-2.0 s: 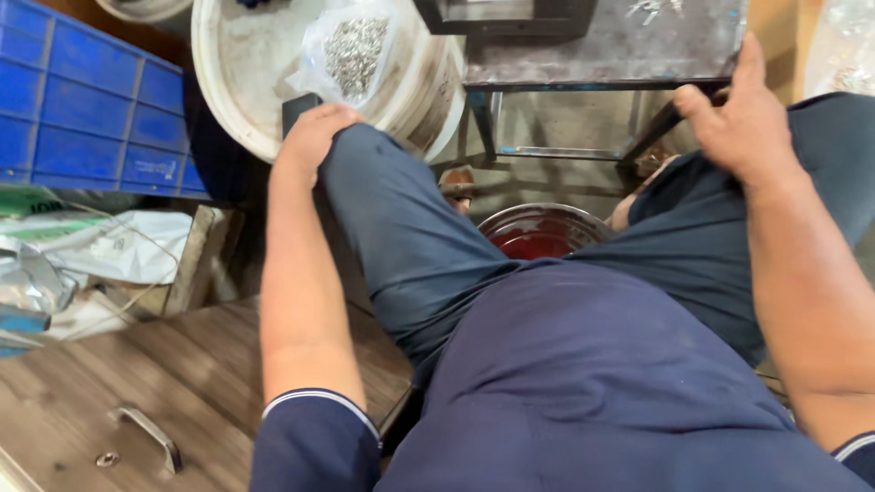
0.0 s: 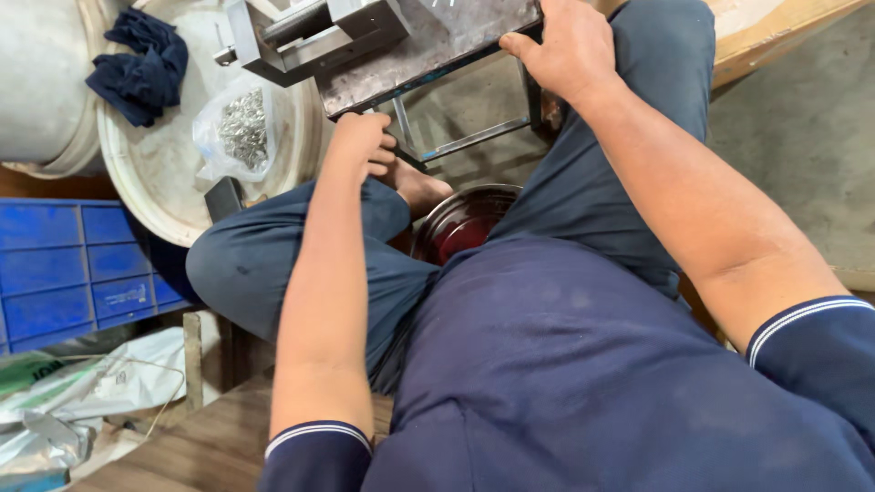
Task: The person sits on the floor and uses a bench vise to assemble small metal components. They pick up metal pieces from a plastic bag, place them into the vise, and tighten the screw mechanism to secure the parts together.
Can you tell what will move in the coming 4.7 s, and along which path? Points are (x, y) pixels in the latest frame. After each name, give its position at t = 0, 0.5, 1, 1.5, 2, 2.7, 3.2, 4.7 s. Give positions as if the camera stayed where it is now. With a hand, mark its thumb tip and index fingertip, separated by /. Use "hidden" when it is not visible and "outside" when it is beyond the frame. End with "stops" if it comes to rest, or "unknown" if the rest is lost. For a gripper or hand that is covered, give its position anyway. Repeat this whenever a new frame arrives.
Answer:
left hand: (393, 110)/(389, 128) (386, 103)/(374, 112) (447, 167)/(410, 179) (509, 191)/(474, 204) (497, 181)/(478, 188) (435, 126)/(416, 122) (218, 184)/(213, 212) (271, 193)/(300, 202)

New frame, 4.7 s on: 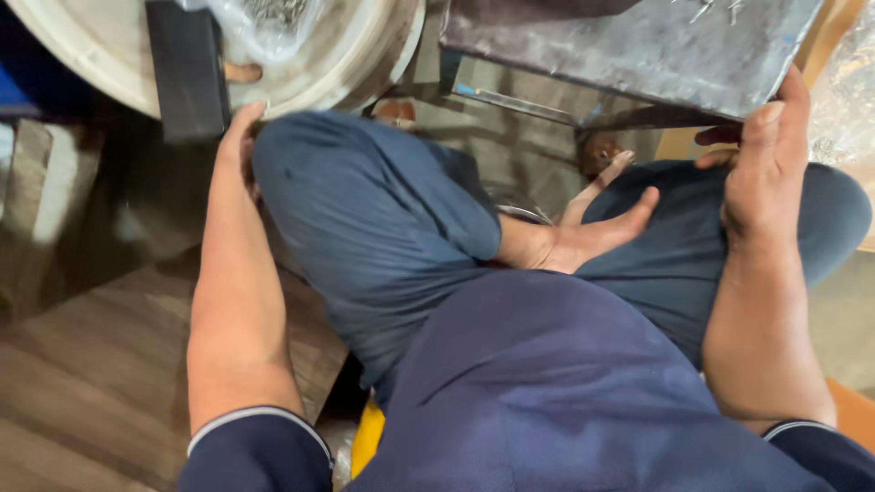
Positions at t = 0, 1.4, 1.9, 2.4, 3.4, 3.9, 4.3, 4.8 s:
small metal stool: (636, 48) (620, 41) (598, 57) (580, 70) (553, 126) stops
steel bench vise: outside outside outside outside outside outside (449, 45) (456, 49)
left hand: (263, 89)/(293, 109) (350, 101)/(341, 68) unknown
right hand: (771, 110)/(771, 72) (782, 29)/outside unknown

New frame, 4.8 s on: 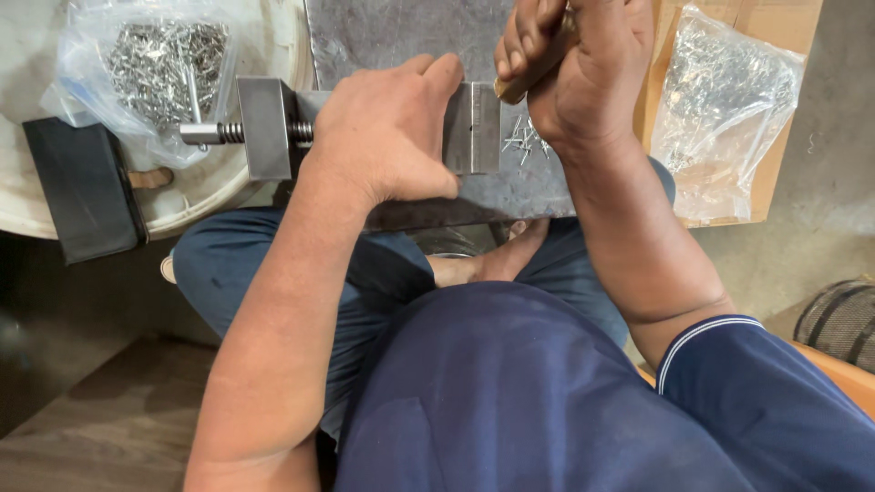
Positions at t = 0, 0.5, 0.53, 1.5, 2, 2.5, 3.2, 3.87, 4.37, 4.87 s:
brass hexagonal bar: (530, 71) hidden hidden hidden hidden hidden hidden hidden hidden (472, 12)
left hand: (441, 178)/(437, 92) (440, 182)/(439, 96) (442, 182)/(442, 93) (459, 180)/(445, 88) (457, 181)/(445, 89) (457, 184)/(451, 86) (451, 183)/(441, 89) (446, 182)/(437, 90) (445, 181)/(440, 89) (444, 174)/(429, 75)
right hand: outside/(551, 35) outside/(520, 72) outside/(521, 71) (565, 60)/(540, 110) (553, 126)/(545, 150) (541, 164)/(531, 189) (532, 72)/(517, 124) (511, 65)/(501, 117) (497, 64)/(500, 126) outside

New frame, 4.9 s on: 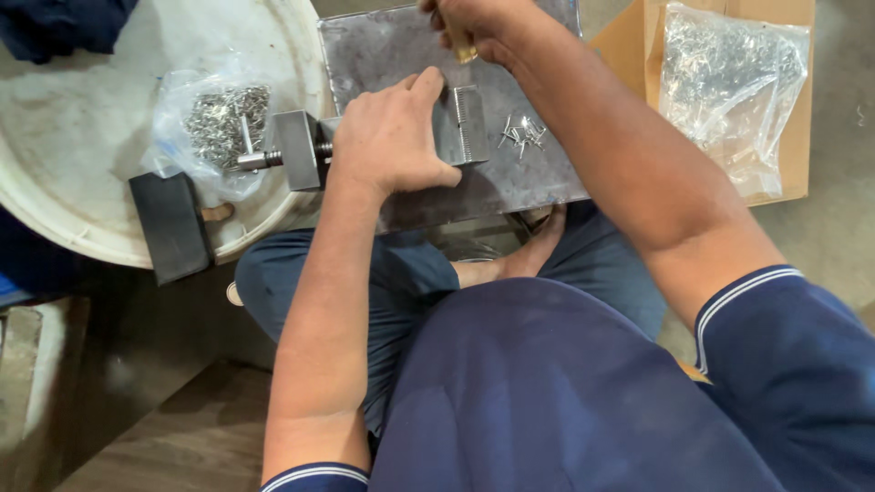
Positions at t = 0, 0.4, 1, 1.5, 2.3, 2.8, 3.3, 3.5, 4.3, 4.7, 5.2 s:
brass hexagonal bar: (461, 38) (397, 53) (407, 70) stops
left hand: (452, 173)/(429, 92) (468, 165)/(439, 84) (166, 97)/(177, 75) (234, 99)/(240, 83) (245, 102)/(252, 99) (249, 105)/(264, 92) (232, 112)/(269, 157) (226, 111)/(254, 156) (238, 117)/(255, 149) (223, 145)/(258, 141) (241, 152)/(247, 154)
right hand: outside/(391, 15) (374, 40)/(363, 18) (421, 138)/(433, 66) (415, 170)/(435, 64) (424, 165)/(448, 64) (423, 167)/(439, 67) (419, 183)/(455, 50) (416, 186)/(460, 51) (417, 174)/(455, 57) (425, 179)/(464, 52) (463, 176)/(500, 64)

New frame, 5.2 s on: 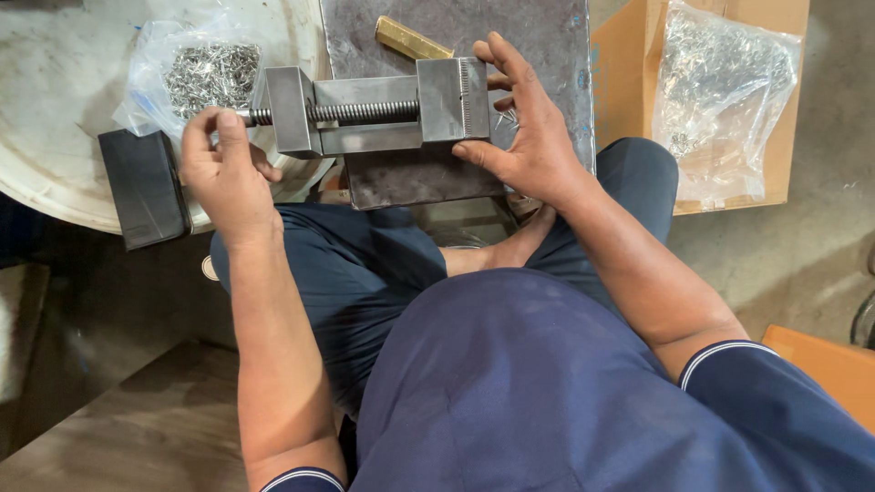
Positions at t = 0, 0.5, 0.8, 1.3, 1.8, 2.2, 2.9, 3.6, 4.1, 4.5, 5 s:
bunch of small metal pins: (462, 97) (462, 97) (462, 97) (462, 97) (462, 97) (462, 97) (457, 160) (453, 170) (460, 174) (455, 185) (449, 194)
left hand: (226, 114)/(232, 118) (212, 102)/(191, 84) (212, 94)/(211, 96) (202, 87)/(238, 115) (215, 163)/(247, 167) (406, 124)/(482, 142) (409, 112)/(491, 144) (430, 144)/(486, 144) (464, 143)/(481, 152) (459, 157)/(472, 169) (460, 167)/(472, 176)
right hand: (458, 157)/(505, 41) (458, 156)/(494, 44) (451, 158)/(488, 49) (448, 161)/(476, 55) (458, 164)/(491, 42) (468, 164)/(477, 42) (479, 197)/(483, 96) (531, 173)/(547, 111) (519, 170)/(528, 113) (512, 161)/(511, 130) (493, 140)/(514, 140)

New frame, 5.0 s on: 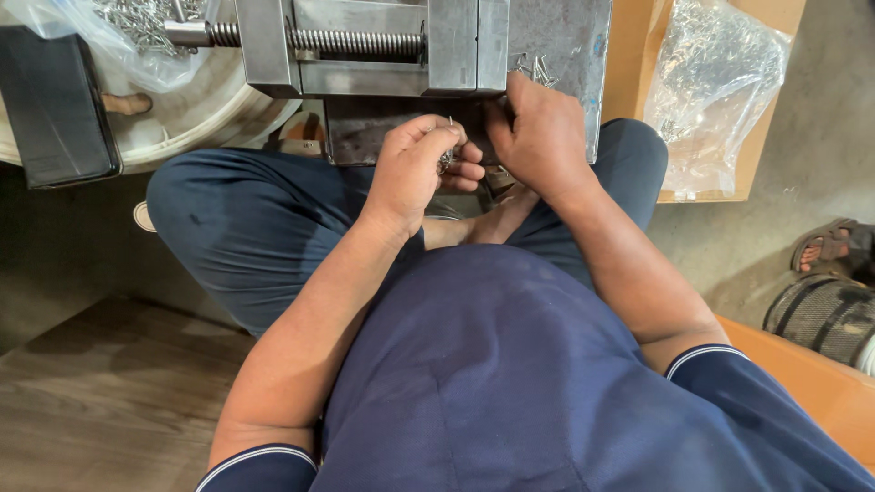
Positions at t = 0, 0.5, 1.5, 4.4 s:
steel bench vise: (373, 44) (373, 44) (373, 44) (387, 91)
bunch of small metal pins: (447, 156) (442, 144) outside hidden
left hand: (454, 128)/(466, 139) (445, 108)/(468, 134) outside (333, 97)/(285, 49)
right hand: (490, 102)/(512, 105) (489, 131)/(495, 121) (528, 106)/(530, 93) (535, 88)/(534, 99)

